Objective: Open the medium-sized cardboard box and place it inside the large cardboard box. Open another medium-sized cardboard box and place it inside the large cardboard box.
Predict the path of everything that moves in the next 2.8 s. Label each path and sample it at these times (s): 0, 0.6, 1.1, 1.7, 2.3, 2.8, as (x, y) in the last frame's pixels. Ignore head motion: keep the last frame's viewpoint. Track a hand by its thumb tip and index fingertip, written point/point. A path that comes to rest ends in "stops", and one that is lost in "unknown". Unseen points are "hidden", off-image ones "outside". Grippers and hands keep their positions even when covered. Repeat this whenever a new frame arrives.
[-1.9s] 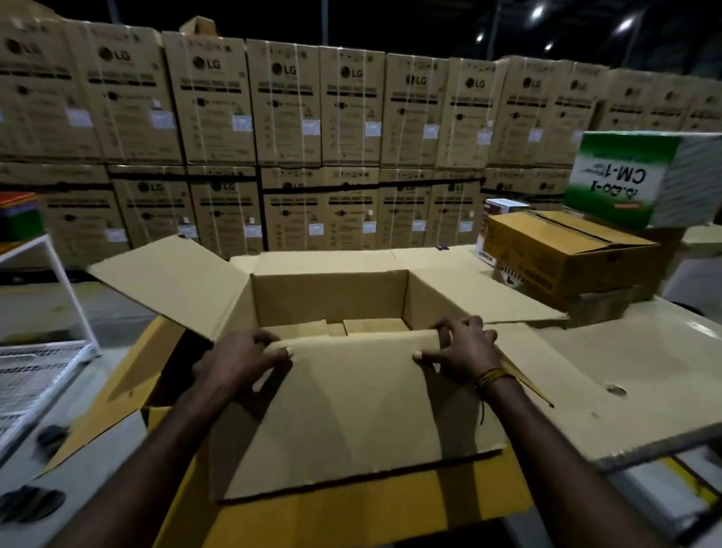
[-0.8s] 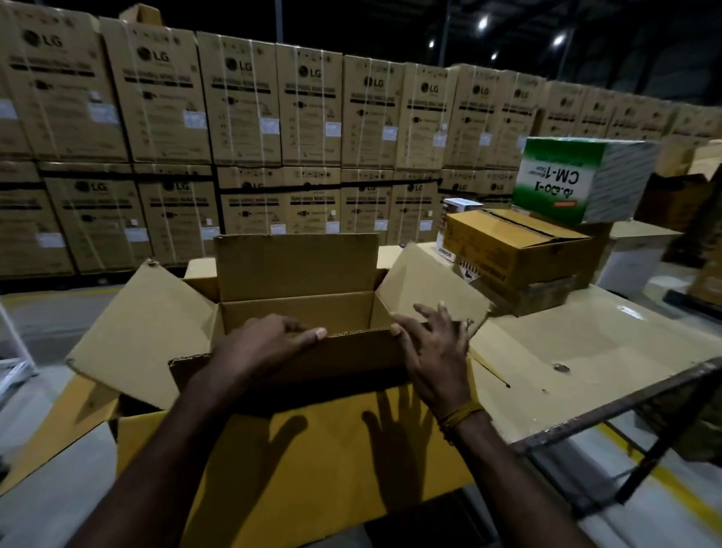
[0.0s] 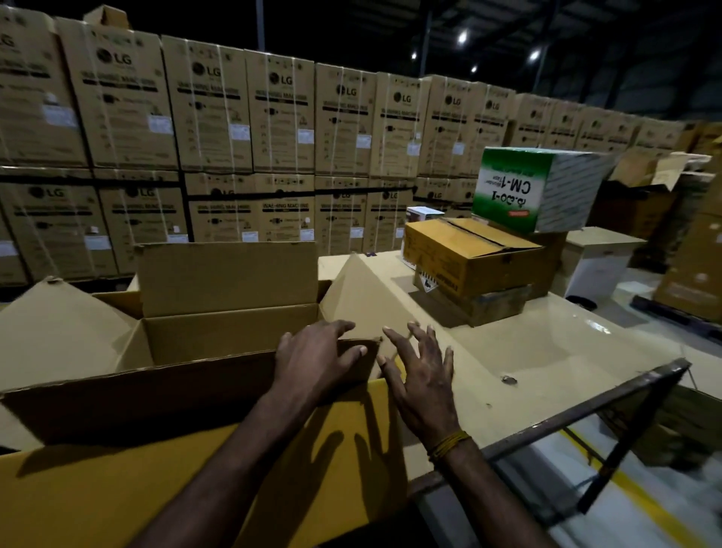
plain brown medium cardboard box: (214, 350) (277, 332) (277, 332) hidden hidden hidden
left hand: (372, 343)/(361, 314) (514, 367)/(509, 338) (525, 328)/(521, 304) (512, 287)/(505, 259) (492, 262)/(484, 244) (491, 262)/(485, 252)
right hand: (393, 355)/(394, 328) (527, 373)/(520, 352) (539, 339)/(535, 321) (526, 289)/(529, 271) (520, 263)/(528, 242) (516, 262)/(524, 246)

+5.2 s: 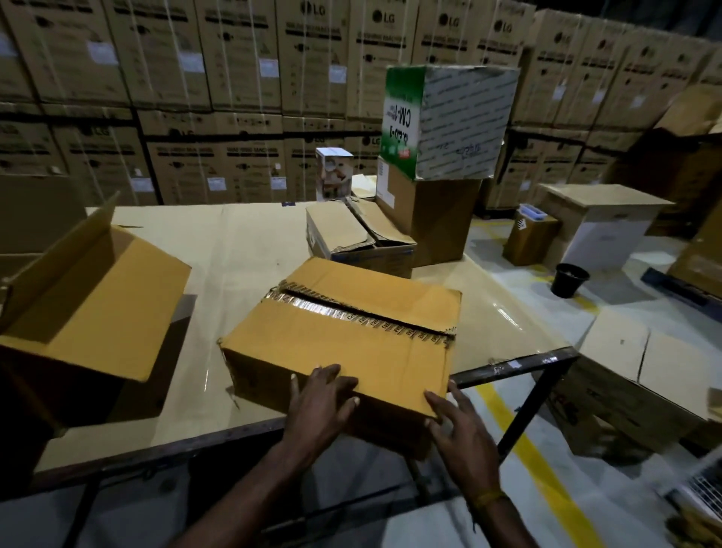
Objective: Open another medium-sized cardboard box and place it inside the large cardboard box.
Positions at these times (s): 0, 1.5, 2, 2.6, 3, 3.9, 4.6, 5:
yellow-brown medium box with printed tape: (350, 345) (365, 317) (364, 325) (363, 318) (358, 307) (347, 333) (353, 336) (354, 329)
left hand: (356, 392)/(357, 372) (360, 280)/(357, 245) (355, 278)/(353, 254) (349, 317)/(349, 290) (341, 312)/(344, 265) (293, 430)/(312, 404) (311, 453)/(329, 390) (327, 353)/(338, 343)
right hand: (431, 416)/(427, 388) (394, 286)/(409, 263) (393, 289)/(406, 260) (359, 325)/(374, 295) (357, 310)/(374, 274) (360, 445)/(348, 418) (336, 465)/(339, 401) (345, 361)/(355, 344)

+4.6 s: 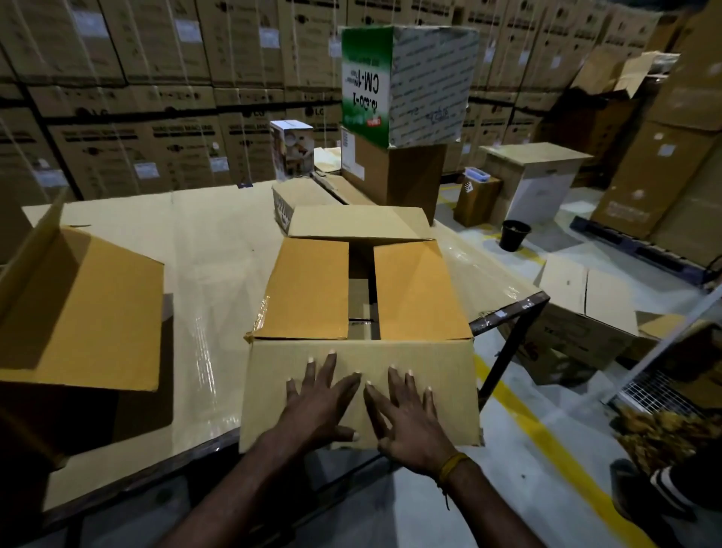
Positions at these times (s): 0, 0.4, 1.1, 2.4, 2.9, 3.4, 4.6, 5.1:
yellow-brown medium box with printed tape: (361, 311) (359, 304) (359, 304) (369, 302) (369, 299) (358, 295) (347, 295) (346, 296)
left hand: (353, 427)/(356, 365) (349, 330)/(351, 320) (379, 305)/(380, 275) (439, 311)/(457, 288) unknown
right hand: (380, 433)/(369, 374) (370, 335)/(369, 318) (382, 318)/(385, 280) (463, 311)/(472, 298) unknown

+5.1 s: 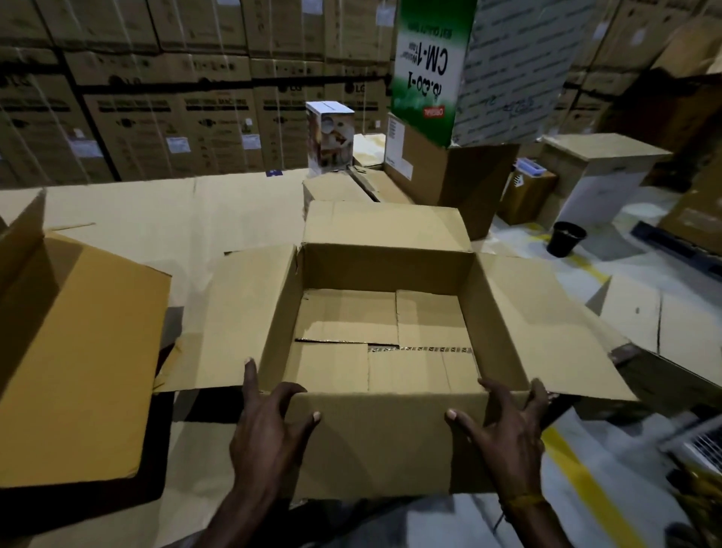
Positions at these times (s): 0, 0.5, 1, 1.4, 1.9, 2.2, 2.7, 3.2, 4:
yellow-brown medium box with printed tape: (384, 339) (386, 344) (424, 404) (505, 490) outside outside outside outside outside
left hand: (322, 413)/(303, 392) (313, 414)/(298, 395) (290, 526)/(275, 491) outside unknown
right hand: (448, 413)/(478, 386) (462, 427)/(488, 407) outside outside unknown

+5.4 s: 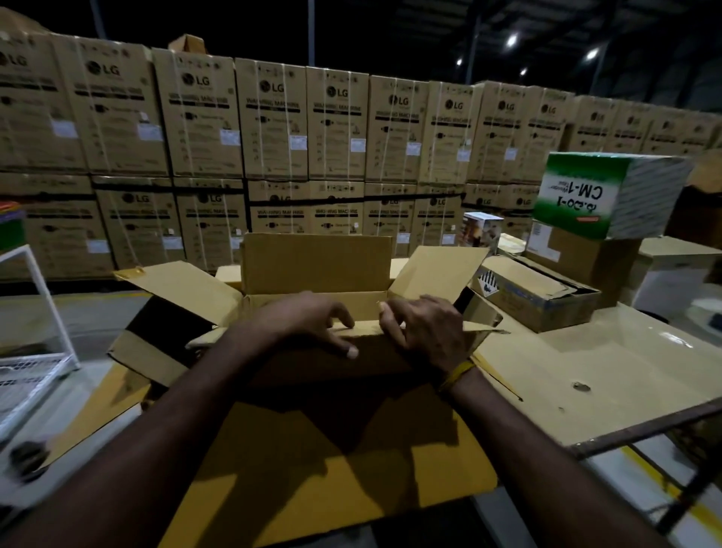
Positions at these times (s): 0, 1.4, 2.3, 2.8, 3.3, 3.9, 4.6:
yellow-brown medium box with printed tape: (327, 333) (341, 339) (341, 339) (341, 339) (336, 345) (325, 341) (327, 355)
left hand: (355, 353)/(353, 325) (492, 310)/(475, 287) (543, 306)/(532, 269) (432, 302)/(432, 258) (339, 316)/(351, 287) (314, 273)/(333, 247) (309, 271)/(313, 233)
right hand: (384, 302)/(389, 312) (539, 325)/(536, 300) (567, 320)/(565, 290) (453, 303)/(451, 261) (381, 316)/(364, 275) (368, 265)/(351, 243) (354, 282)/(350, 247)

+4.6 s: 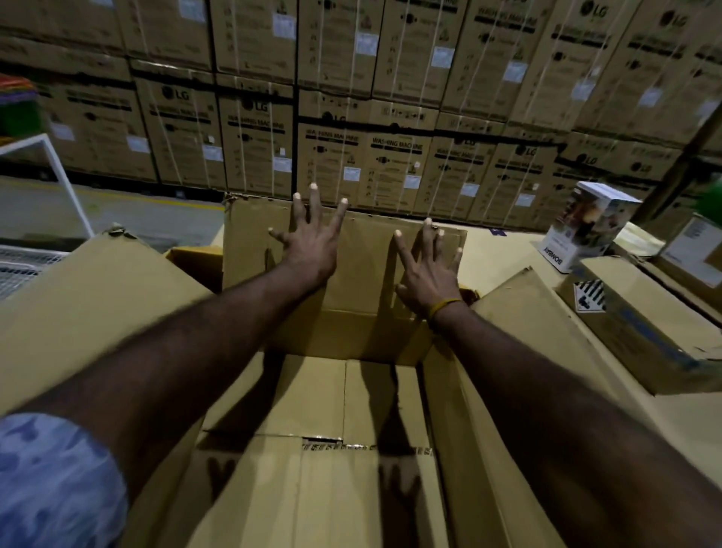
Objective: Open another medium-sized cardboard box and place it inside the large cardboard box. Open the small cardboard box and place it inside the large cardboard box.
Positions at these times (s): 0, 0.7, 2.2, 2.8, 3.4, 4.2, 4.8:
yellow-brown medium box with printed tape: (327, 412) (347, 414) hidden hidden hidden hidden hidden
small worn cardboard box with blue tape: (643, 325) (643, 325) (643, 325) (647, 321) (621, 322) (653, 393) (657, 438)
left hand: (327, 260)/(343, 197) (428, 295)/(445, 244) outside outside (711, 370)/(691, 344) outside outside
right hand: (396, 288)/(401, 230) (451, 306)/(456, 253) outside outside outside outside outside

